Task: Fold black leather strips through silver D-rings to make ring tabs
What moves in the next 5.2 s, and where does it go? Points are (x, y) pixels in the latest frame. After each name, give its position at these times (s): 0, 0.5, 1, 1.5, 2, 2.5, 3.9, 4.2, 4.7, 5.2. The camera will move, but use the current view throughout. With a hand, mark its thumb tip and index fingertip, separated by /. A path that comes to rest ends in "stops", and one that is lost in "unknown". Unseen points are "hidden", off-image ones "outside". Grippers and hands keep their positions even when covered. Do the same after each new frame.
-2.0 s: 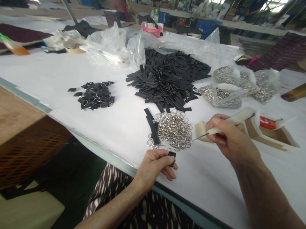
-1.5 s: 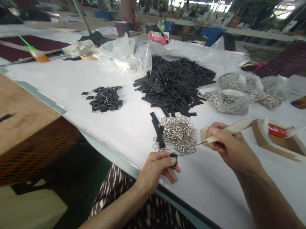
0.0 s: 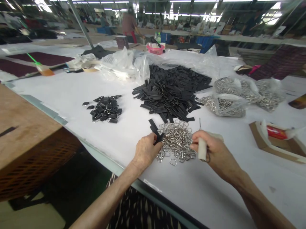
white-handled awl: (202, 146) (176, 164) (175, 163) (174, 162) (176, 162) (173, 165) (183, 166) (191, 158) (177, 170) (183, 169)
black leather strip: (160, 147) (160, 147) (160, 147) (157, 153) (156, 153) (156, 153) (177, 171) (171, 166) (165, 157) (163, 156)
black leather strip: (158, 137) (155, 142) (160, 142) (166, 142) stops
silver D-ring: (173, 162) (171, 162) (169, 161) hidden hidden hidden (173, 171) (171, 165) (163, 156) (165, 159)
left hand: (163, 144)/(159, 143) (155, 148)/(156, 145) (158, 147)/(156, 145) (156, 151)/(156, 145) (156, 148)/(155, 148) (159, 153)/(157, 152) (170, 172)/(180, 176) (171, 168)/(175, 154) (165, 160)/(164, 152) (166, 155)/(162, 155)
right hand: (192, 146)/(194, 147) (176, 166)/(172, 169) (175, 164)/(170, 165) (176, 163)/(168, 164) (177, 164)/(171, 163) (172, 160)/(167, 162) (182, 166)/(179, 165) (183, 156)/(181, 155) (172, 167)/(166, 172) (172, 164)/(170, 160)

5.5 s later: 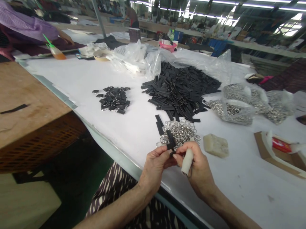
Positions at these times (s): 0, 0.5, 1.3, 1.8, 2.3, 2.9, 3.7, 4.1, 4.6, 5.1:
white-handled awl: (188, 160) (188, 156) (186, 158) (189, 155) (190, 154) (187, 157) (187, 158) (188, 158) (236, 146) (251, 141)
black leather strip: (171, 149) (173, 150) (173, 152) (174, 155) (174, 155) (172, 154) (173, 154) (172, 153) (172, 156) (173, 150)
silver D-ring: (172, 153) (173, 152) hidden hidden hidden hidden hidden hidden (175, 160) (176, 154)
left hand: (174, 150)/(174, 151) (177, 154)/(180, 153) (175, 155)/(179, 158) (178, 160)/(181, 154) (178, 162)/(184, 156) (178, 159)/(179, 159) (178, 157)/(181, 160) (176, 156)/(179, 161) (176, 155)/(178, 160) (179, 152)/(179, 153)
right hand: (178, 156)/(180, 154) (179, 155)/(183, 152) (178, 157)/(180, 153) (180, 155)/(183, 152) (180, 156)/(183, 152) (179, 156)/(182, 153) (179, 157)/(182, 155) (179, 156)/(182, 155) (220, 142)/(217, 147) (233, 138)/(235, 145)

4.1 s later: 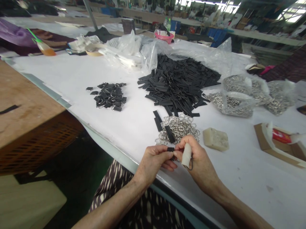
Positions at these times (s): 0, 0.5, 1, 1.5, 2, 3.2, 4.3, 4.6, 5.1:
white-handled awl: (187, 154) (236, 139) (251, 134) (244, 131) (240, 131) (219, 143) (244, 133) (243, 132) (238, 136)
black leather strip: (171, 149) (171, 152) (172, 147) (176, 148) (176, 149) (179, 154) (179, 163) (175, 160) (141, 124)
silver D-ring: hidden (173, 156) (174, 151) (179, 153) (178, 153) (182, 159) (180, 169) (177, 165) (143, 128)
left hand: (174, 152)/(178, 157) (175, 151)/(177, 156) (178, 147)/(178, 149) (181, 150)/(180, 153) (181, 150)/(181, 153) (183, 157)/(186, 159) (181, 164)/(183, 171) (178, 160)/(180, 168) (144, 123)/(141, 124)
right hand: (177, 152)/(181, 151) (219, 136)/(217, 141) (233, 132)/(235, 139) (231, 133)/(230, 137) (228, 132)/(229, 137) (202, 142)/(205, 149) (231, 128)/(238, 139) (227, 127)/(231, 138) (216, 130)/(216, 138)

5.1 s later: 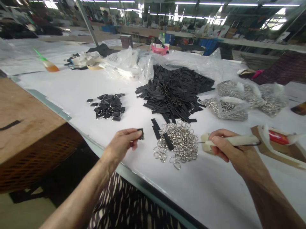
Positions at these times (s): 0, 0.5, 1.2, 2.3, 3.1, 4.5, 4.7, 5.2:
white-handled awl: (232, 141) (234, 140) (178, 169) (183, 163) (189, 162) (178, 171) (179, 172) (189, 157)
black leather strip: (168, 141) (168, 141) (164, 136) (173, 162) (174, 162) (164, 156) (166, 156) (172, 152)
silver D-ring: (177, 165) (177, 165) hidden hidden (175, 157) (165, 154) (168, 156) (174, 155)
left hand: (142, 133)/(140, 134) (165, 136)/(163, 136) (162, 140)/(166, 141) (174, 162)/(179, 155) (174, 163)/(177, 150) (166, 150)/(162, 152) (168, 151)/(164, 153) (174, 156)/(176, 158)
right hand: (211, 136)/(213, 144) (213, 136)/(212, 135) (183, 169)/(176, 170) (180, 157)/(175, 159) (178, 157)/(176, 155) (174, 167)/(167, 170) (174, 167)/(168, 171) (177, 157)/(182, 152)

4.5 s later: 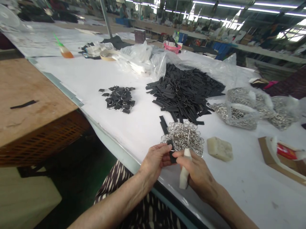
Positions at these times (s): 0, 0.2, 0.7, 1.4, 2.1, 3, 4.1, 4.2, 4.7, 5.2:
white-handled awl: (185, 168) (186, 169) (198, 156) (197, 157) (196, 156) (197, 158) (248, 150) (257, 152) (255, 152) (267, 156)
black leather strip: (172, 151) (173, 152) (181, 149) (180, 153) (180, 154) (179, 155) (180, 155) (184, 154) (191, 158) (190, 159)
silver D-ring: (172, 151) (174, 153) (182, 152) hidden hidden hidden (182, 159) (186, 158) (193, 162) (192, 163)
left hand: (174, 147)/(170, 148) (176, 147)/(172, 149) (183, 153)/(184, 155) (181, 156)/(184, 162) (184, 159)/(188, 160) (182, 158)/(185, 162) (187, 156)/(186, 161) (189, 156)/(188, 160) (197, 160)/(195, 166) (195, 160)/(196, 167)
right hand: (181, 163)/(174, 165) (181, 164)/(174, 167) (185, 154)/(190, 150) (186, 155)/(189, 150) (186, 156)/(190, 152) (186, 156)/(191, 153) (243, 144)/(235, 150) (243, 142)/(239, 152) (237, 143)/(238, 152) (243, 145)/(242, 152)

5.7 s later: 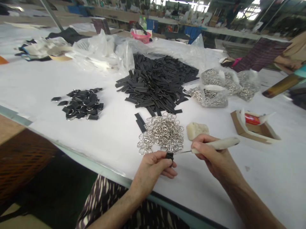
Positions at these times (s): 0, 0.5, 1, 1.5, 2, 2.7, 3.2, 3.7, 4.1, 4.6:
white-handled awl: (214, 146) (207, 146) (201, 145) (219, 139) (211, 141) (170, 174) (162, 176) (185, 161) (189, 158) (175, 169)
black leather strip: (169, 158) (172, 159) (174, 164) (169, 164) (117, 131) hidden hidden hidden hidden hidden
black leather strip: (141, 126) (141, 126) (141, 126) (141, 126) (141, 126) (141, 126) (146, 131) (155, 147) (169, 157) (169, 160)
silver D-ring: (171, 163) (171, 166) (171, 168) (170, 170) (120, 134) hidden hidden hidden hidden hidden
silver D-ring: hidden hidden hidden hidden (157, 155) (157, 155) (159, 156) (169, 146) (177, 145) (169, 153)
left hand: (174, 160)/(177, 165) (174, 162)/(179, 168) (176, 167)/(178, 175) (171, 164)/(173, 173) (123, 131)/(120, 134) (141, 123)/(137, 125) (144, 135)/(144, 136) (157, 148)/(158, 155) (173, 159)/(176, 163) (171, 162)/(174, 168)
right hand: (193, 144)/(197, 152) (188, 146)/(192, 154) (186, 147)/(189, 154) (203, 136)/(205, 143) (194, 137)/(192, 136) (167, 163)/(161, 164) (163, 167)/(157, 168) (177, 149)/(173, 145) (181, 147)/(179, 145) (176, 157)/(169, 158)

